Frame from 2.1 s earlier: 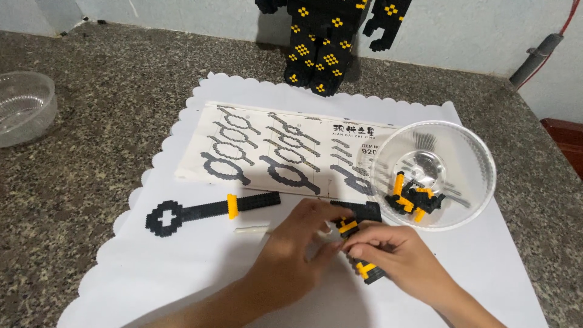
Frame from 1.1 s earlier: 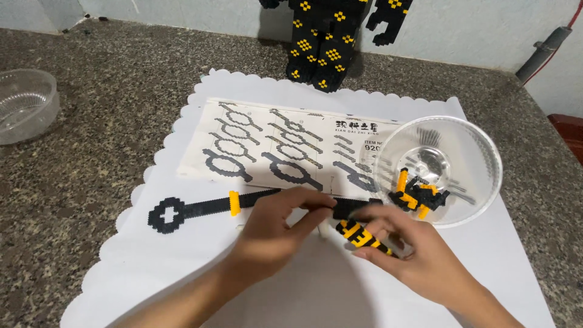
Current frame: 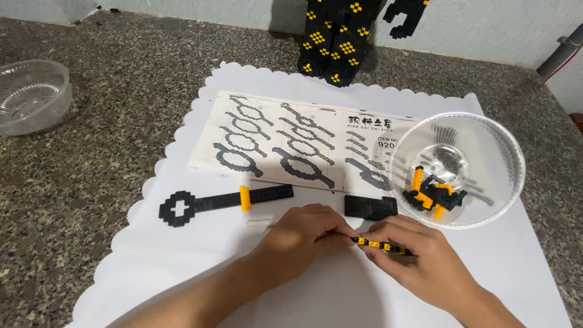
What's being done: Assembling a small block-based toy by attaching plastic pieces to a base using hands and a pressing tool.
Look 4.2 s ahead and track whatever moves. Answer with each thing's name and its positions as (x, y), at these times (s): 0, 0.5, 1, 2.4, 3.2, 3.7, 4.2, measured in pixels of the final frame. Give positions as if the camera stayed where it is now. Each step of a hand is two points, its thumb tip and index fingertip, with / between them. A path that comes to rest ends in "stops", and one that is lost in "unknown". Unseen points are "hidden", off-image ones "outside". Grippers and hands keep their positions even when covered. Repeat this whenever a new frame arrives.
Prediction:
left hand: (349, 239)/(350, 235) (342, 238)/(350, 235) (331, 240)/(343, 240) (344, 232)/(347, 234) (342, 233)/(346, 239) (332, 240)/(345, 243) (345, 236)/(342, 244)

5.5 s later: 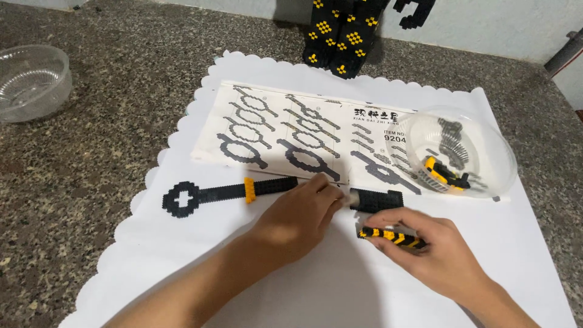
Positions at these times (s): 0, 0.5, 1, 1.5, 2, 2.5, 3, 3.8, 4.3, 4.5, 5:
clear plastic bowl of black and yellow blocks: (455, 153) (455, 153) (455, 153) (455, 153) (455, 153) (455, 153) (455, 153) (455, 153) (486, 152) (444, 147) (390, 150)
white plastic pressing tool: (347, 198) (371, 222) (374, 223) (372, 217) (366, 218) (369, 217) (373, 218) (338, 215) (337, 221) (337, 223) (337, 229)
left hand: (337, 206)/(342, 204) (351, 228)/(369, 219) (354, 232)/(374, 216) (352, 231)/(369, 213) (355, 230)/(368, 212) (354, 231)/(365, 215) (362, 231)/(372, 216) (312, 219)/(339, 217) (385, 163)/(405, 168) (372, 165)/(377, 169) (328, 192)/(332, 189)
right hand: (373, 242)/(370, 225) (373, 239)/(380, 216) (374, 239)/(380, 221) (374, 240)/(379, 222) (373, 239)/(377, 223) (374, 242)/(376, 222) (375, 239)/(368, 220) (382, 234)/(376, 223) (380, 236)/(391, 235) (381, 235)/(384, 231) (376, 237)/(375, 228)

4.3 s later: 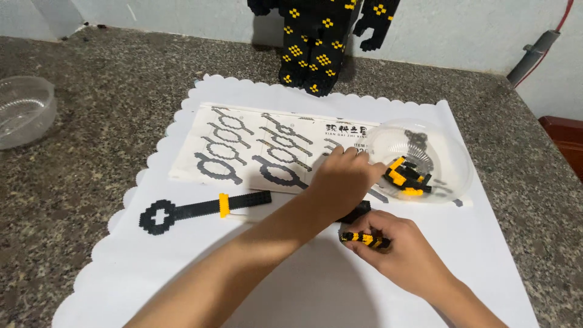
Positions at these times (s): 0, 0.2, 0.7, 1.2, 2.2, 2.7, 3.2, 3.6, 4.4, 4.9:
black and yellow striped block assembly: (365, 239) (364, 238) (359, 240) (357, 243) (358, 239) (354, 240) (353, 240) (354, 241) (361, 240) (362, 237)
clear plastic bowl of black and yellow blocks: (420, 162) (385, 158) (339, 166) (329, 165) (325, 167) (326, 168) (325, 167) (326, 168) (312, 165) (319, 162)
left hand: (351, 174)/(369, 178) (340, 176)/(344, 180) (297, 204)/(302, 200) (325, 226)/(312, 211) (335, 207)/(335, 184) (321, 197)/(332, 183) (314, 199)/(334, 187) (321, 198)/(334, 192) (319, 211)/(330, 205) (321, 219)/(321, 219)
right hand: (348, 243)/(357, 242) (348, 243)/(350, 239) (342, 245)/(341, 236) (337, 251)/(334, 237) (341, 247)/(341, 220) (336, 250)/(336, 226) (336, 249)/(336, 226) (336, 250)/(336, 226) (341, 248)/(340, 202) (343, 246)/(342, 199)

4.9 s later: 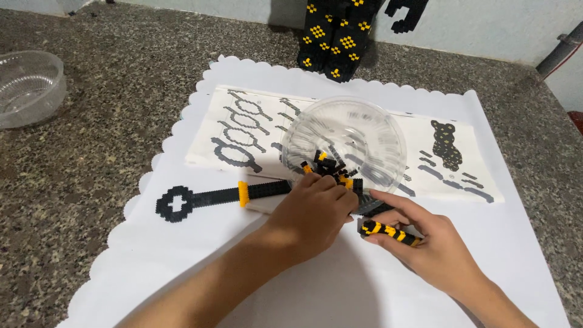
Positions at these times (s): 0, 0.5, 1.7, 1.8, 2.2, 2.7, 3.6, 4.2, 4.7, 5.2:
left hand: (345, 212)/(345, 212) (336, 188)/(346, 188) (364, 233)/(361, 228) (365, 234)/(357, 232) (364, 232)/(354, 233) (363, 237)/(360, 232) (351, 235)/(359, 229) (357, 231)/(359, 232) stops
right hand: (370, 240)/(370, 192) (378, 241)/(374, 217) (373, 241)/(367, 232) (372, 241)/(368, 233) (373, 240)/(369, 234) (371, 239)/(374, 233) (376, 239)/(372, 230) (370, 239)/(370, 232) stops

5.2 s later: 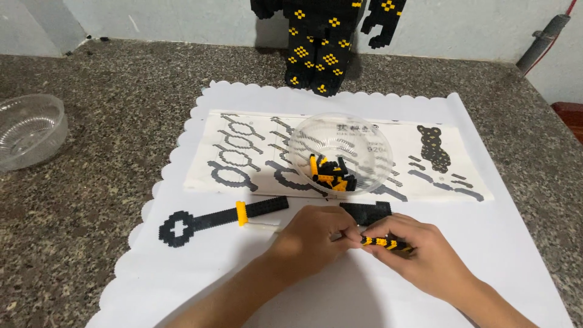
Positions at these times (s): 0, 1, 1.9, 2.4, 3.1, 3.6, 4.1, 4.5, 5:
left hand: (354, 240)/(353, 241) (340, 245)/(351, 247) (349, 243)/(351, 247) (349, 241)/(351, 245) (352, 240)/(352, 246) (353, 237)/(352, 245) (351, 237)/(347, 247) (339, 248)/(353, 248) (347, 247)/(359, 246)

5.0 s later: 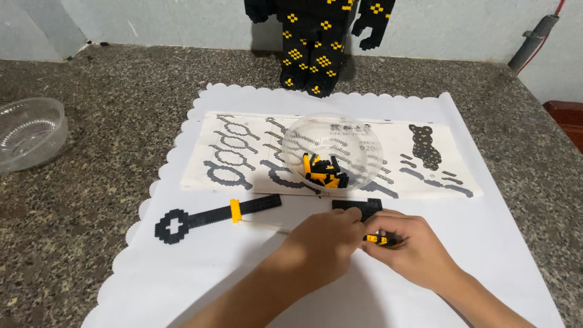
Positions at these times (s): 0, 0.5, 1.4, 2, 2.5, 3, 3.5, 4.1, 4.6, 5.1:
black and yellow striped block assembly: (378, 239) (377, 240) (376, 239) (377, 239) (373, 242) (372, 241) (371, 242) (369, 238) (360, 238) (360, 238)
white plastic pressing tool: hidden hidden hidden hidden (319, 198) (319, 198) (318, 235) (308, 206) (307, 199) (339, 221)
left hand: (340, 244)/(352, 244) (347, 236)/(346, 239) (342, 233)/(340, 243) (347, 235)/(348, 240) (339, 242)/(348, 236) (339, 237)/(352, 228) (312, 244)/(321, 229) (300, 213)/(302, 220) (305, 206)/(305, 212) (337, 225)/(332, 233)
right hand: (361, 244)/(359, 243) (355, 241)/(355, 243) (356, 242)/(348, 237) (356, 243)/(352, 241) (356, 251)/(353, 241) (353, 249)/(347, 239) (353, 252)/(348, 233) (352, 244)/(345, 232) (347, 244)/(339, 231) (344, 243)/(338, 236)

